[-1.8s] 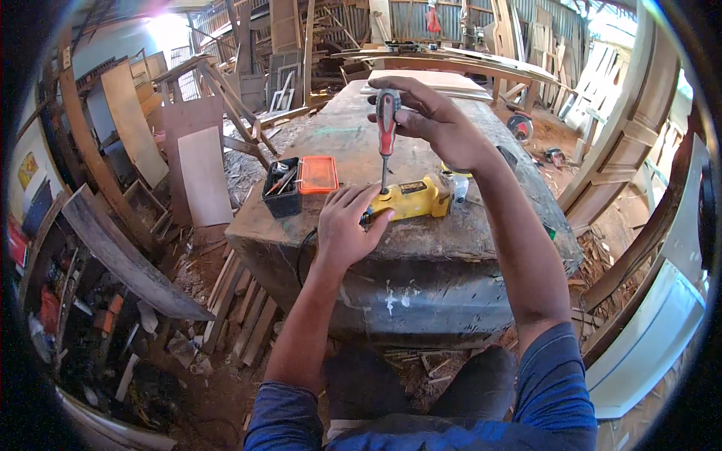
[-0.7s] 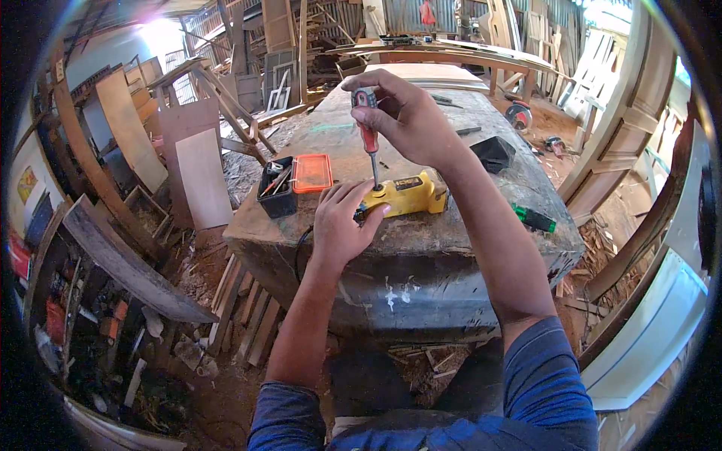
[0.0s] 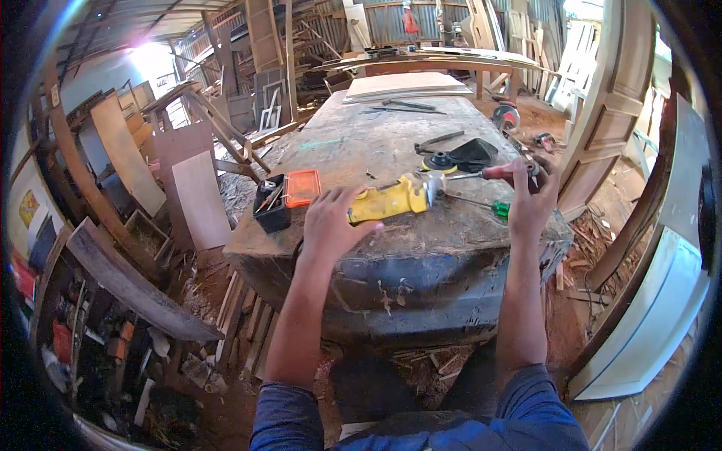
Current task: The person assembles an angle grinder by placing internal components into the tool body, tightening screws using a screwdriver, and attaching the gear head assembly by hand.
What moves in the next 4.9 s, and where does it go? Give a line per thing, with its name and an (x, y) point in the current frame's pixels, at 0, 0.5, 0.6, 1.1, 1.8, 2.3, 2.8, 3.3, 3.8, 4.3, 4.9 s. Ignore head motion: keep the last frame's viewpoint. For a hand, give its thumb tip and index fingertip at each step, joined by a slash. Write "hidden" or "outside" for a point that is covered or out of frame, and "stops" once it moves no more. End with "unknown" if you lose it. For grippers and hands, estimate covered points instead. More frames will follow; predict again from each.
yellow angle grinder: (390, 201) (373, 192) (365, 199) (370, 229) (362, 214) (379, 209) (376, 214) (376, 214) (376, 214) (384, 210) (333, 154)
red-handled screwdriver: (496, 173) (496, 186) (494, 188) stops
left hand: (378, 223)/(362, 187) (362, 213)/(351, 184) (355, 211)/(347, 189) (359, 216)/(353, 206) (369, 230)/(351, 203) (380, 205)/(362, 195) (334, 169)/(334, 160) (321, 193)/(335, 189) (329, 188)/(338, 183) (392, 224)/(379, 192) (344, 182)/(310, 144)
right hand: (519, 160)/(531, 155) (518, 175)/(530, 172) (516, 176)/(528, 173) (512, 175)/(523, 174) (511, 176)/(521, 173) (512, 175)/(522, 171) (520, 177)/(530, 171) (522, 178)/(529, 172) (518, 178)/(527, 171) stops

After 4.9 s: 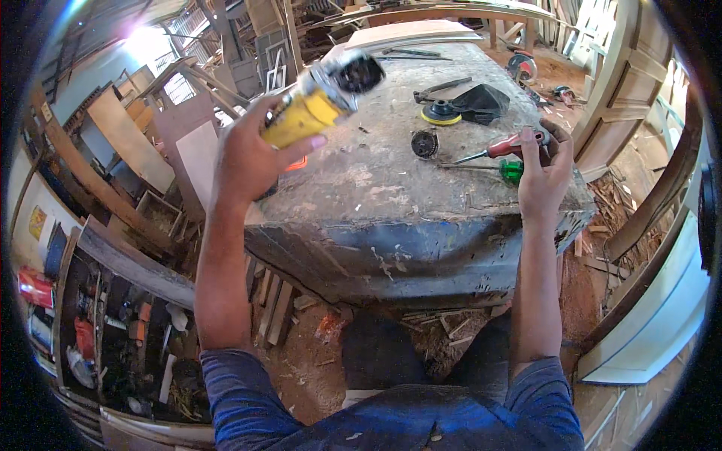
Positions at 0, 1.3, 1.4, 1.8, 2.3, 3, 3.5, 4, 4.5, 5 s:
yellow angle grinder: (307, 110) (339, 161) (339, 161) (339, 161) (339, 161) (339, 161) (343, 159) (342, 156) (345, 160) (346, 186)
red-handled screwdriver: (502, 148) (512, 146) (511, 147) (512, 146) (509, 148) (514, 141) (514, 145) (509, 142) (486, 154) (454, 184)
left hand: (321, 141)/(282, 103) (424, 121)/(423, 113) (421, 128)/(423, 120) (413, 98)/(414, 88) (297, 154)/(300, 140) (313, 161)/(321, 154) (332, 187)/(316, 163) (329, 186)/(311, 164) (336, 187)/(303, 176) (340, 209)/(309, 194)
right hand: (528, 129)/(540, 124) (532, 130)/(545, 126) (532, 130)/(545, 127) (530, 131)/(542, 128) (534, 131)/(544, 125) (547, 128)/(557, 120) (546, 129)/(554, 122) (534, 128)/(546, 124) (507, 149)/(526, 142) (463, 199)/(470, 178)

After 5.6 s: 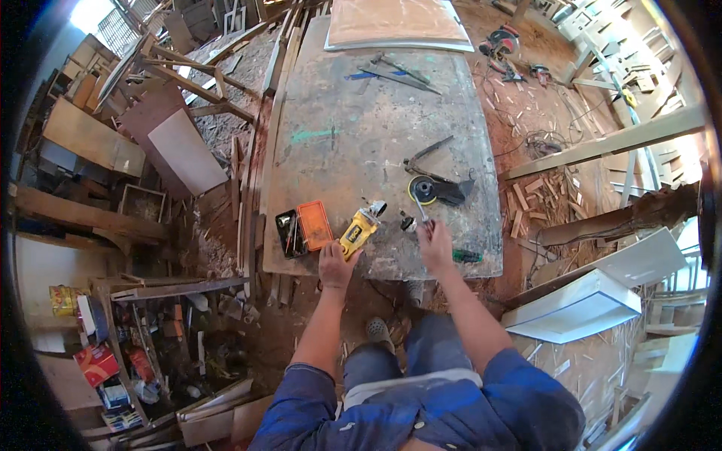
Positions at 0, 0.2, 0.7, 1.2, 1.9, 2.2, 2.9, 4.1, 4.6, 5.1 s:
yellow angle grinder: (358, 231) (355, 235) (360, 238) (372, 246) (380, 244) (384, 221) (377, 206) (369, 176) (382, 179) (379, 177)
red-handled screwdriver: (425, 220) (396, 204) (406, 202) (428, 251) (430, 260) (413, 231) (408, 241) (489, 267) (495, 280) (494, 285)
left hand: (359, 253)/(339, 246) (356, 255)/(339, 247) (347, 256)/(340, 249) (372, 272)/(358, 257) (386, 256)/(377, 248) (385, 226)/(392, 218) (366, 264)/(380, 198) (386, 234)/(372, 169) (398, 239)/(385, 171) (395, 242)/(379, 166)
right hand: (417, 232)/(427, 225) (398, 211)/(408, 209) (404, 211)/(410, 209) (415, 256)/(425, 264) (413, 264)/(424, 269) (396, 244)/(405, 242) (377, 264)/(394, 253) (529, 291)/(517, 272) (523, 318)/(530, 279) (503, 315)/(519, 290)

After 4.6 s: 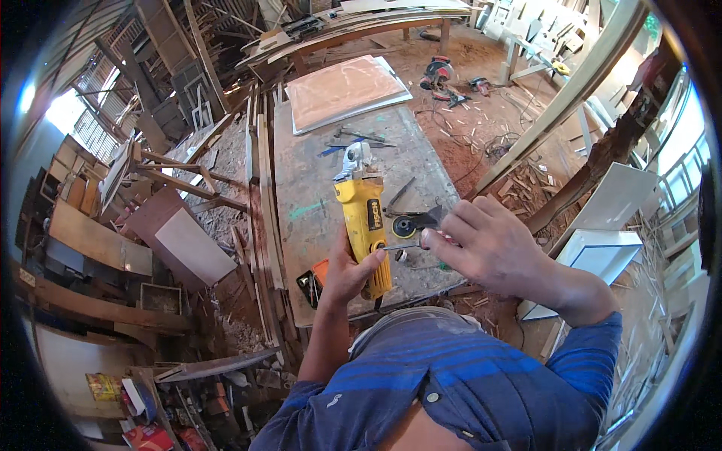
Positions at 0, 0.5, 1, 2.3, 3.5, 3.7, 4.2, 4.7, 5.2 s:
yellow angle grinder: (365, 223) (363, 223) (362, 224) (373, 227) (411, 220) (412, 219) (416, 229) (323, 267) (294, 293)
red-handled screwdriver: (426, 242) (439, 251) (447, 256) (451, 260) (492, 263) (484, 256) (491, 238) (446, 232) (420, 237)
left hand: (384, 252)/(365, 218) (383, 255)/(361, 216) (383, 259)/(355, 215) (389, 259)/(367, 218) (420, 255)/(403, 213) (424, 253)/(406, 212) (431, 260)/(406, 228) (339, 276)/(332, 256) (286, 298)/(293, 272)
right hand: (453, 257)/(444, 235) (450, 264)/(454, 249) (445, 262)/(454, 245) (442, 270)/(456, 258) (473, 263)/(483, 252) (470, 271)/(476, 258) (481, 258)/(482, 251) (443, 247)/(444, 239) (409, 262)/(414, 247)

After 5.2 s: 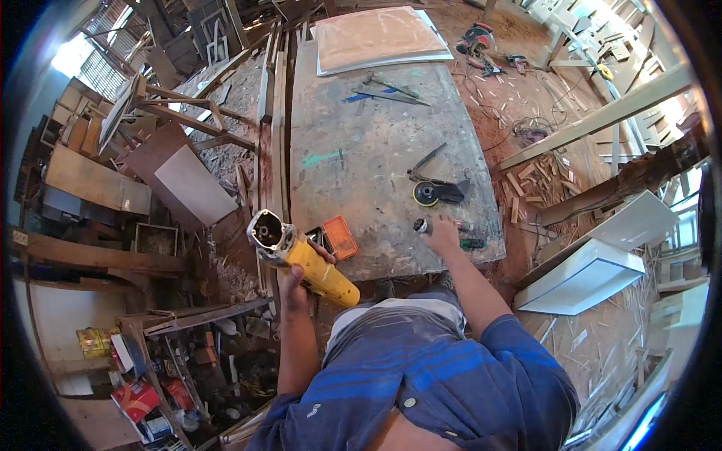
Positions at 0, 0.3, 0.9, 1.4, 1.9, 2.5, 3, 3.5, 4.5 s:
yellow angle grinder: (307, 262) (320, 264) (335, 263) (366, 257) (368, 253) (363, 254) (357, 260) (302, 274) (292, 297)
metal gear and spindle assembly: (422, 227) (426, 224) (424, 203) (367, 207) (364, 200) (362, 201) (349, 208) (282, 234) (270, 271)
left hand: (298, 270)/(307, 235) (296, 268)/(325, 231) (306, 261)/(350, 226) (364, 250)/(384, 232) (372, 239)/(385, 223) (367, 243)/(380, 226) (349, 249)/(372, 233) (256, 266)/(310, 242) (248, 295)/(294, 268)
right hand: (428, 232)/(436, 217) (420, 233)/(432, 219) (415, 214)/(424, 202) (370, 231)/(366, 187) (380, 230)/(361, 183) (368, 222)/(364, 183) (357, 229)/(347, 191) (400, 222)/(403, 215) (391, 226)/(389, 223)

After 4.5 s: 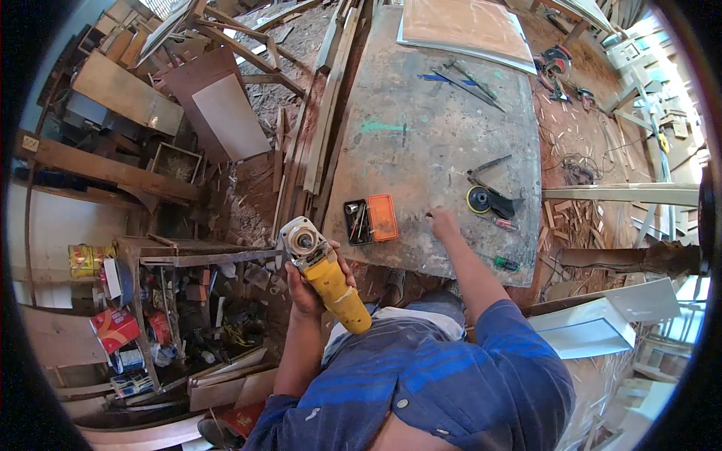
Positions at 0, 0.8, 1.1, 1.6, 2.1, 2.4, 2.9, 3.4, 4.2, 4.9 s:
yellow angle grinder: (325, 277) (344, 274) (353, 270) (377, 260) (407, 252) (414, 252) (416, 255) (422, 263) stops
metal gear and spindle assembly: (302, 239) (328, 230) (340, 227) (372, 214) (411, 203) (424, 204) (431, 208) (442, 218) (445, 220) (450, 220)
small dark screw: hidden (412, 216) (429, 218) (446, 181) (436, 191) (442, 188) (450, 193) (466, 196) (461, 189) (464, 189)
left hand: (276, 265)/(334, 244) (298, 258)/(356, 237) (310, 253)/(369, 234) (334, 234)/(400, 227) (371, 215)/(431, 218) (380, 222)/(438, 227) (390, 226)/(438, 237) (407, 240)/(444, 243) (413, 240)/(445, 241) (418, 241)/(446, 240)
right hand: (429, 219)/(427, 215) (413, 217)/(414, 214) (431, 220)/(432, 216) (445, 188)/(445, 184) (444, 200)/(445, 191) (452, 204)/(451, 192) (459, 208)/(460, 197) (468, 209)/(476, 213) (476, 224)/(479, 210) (478, 219)/(486, 218)

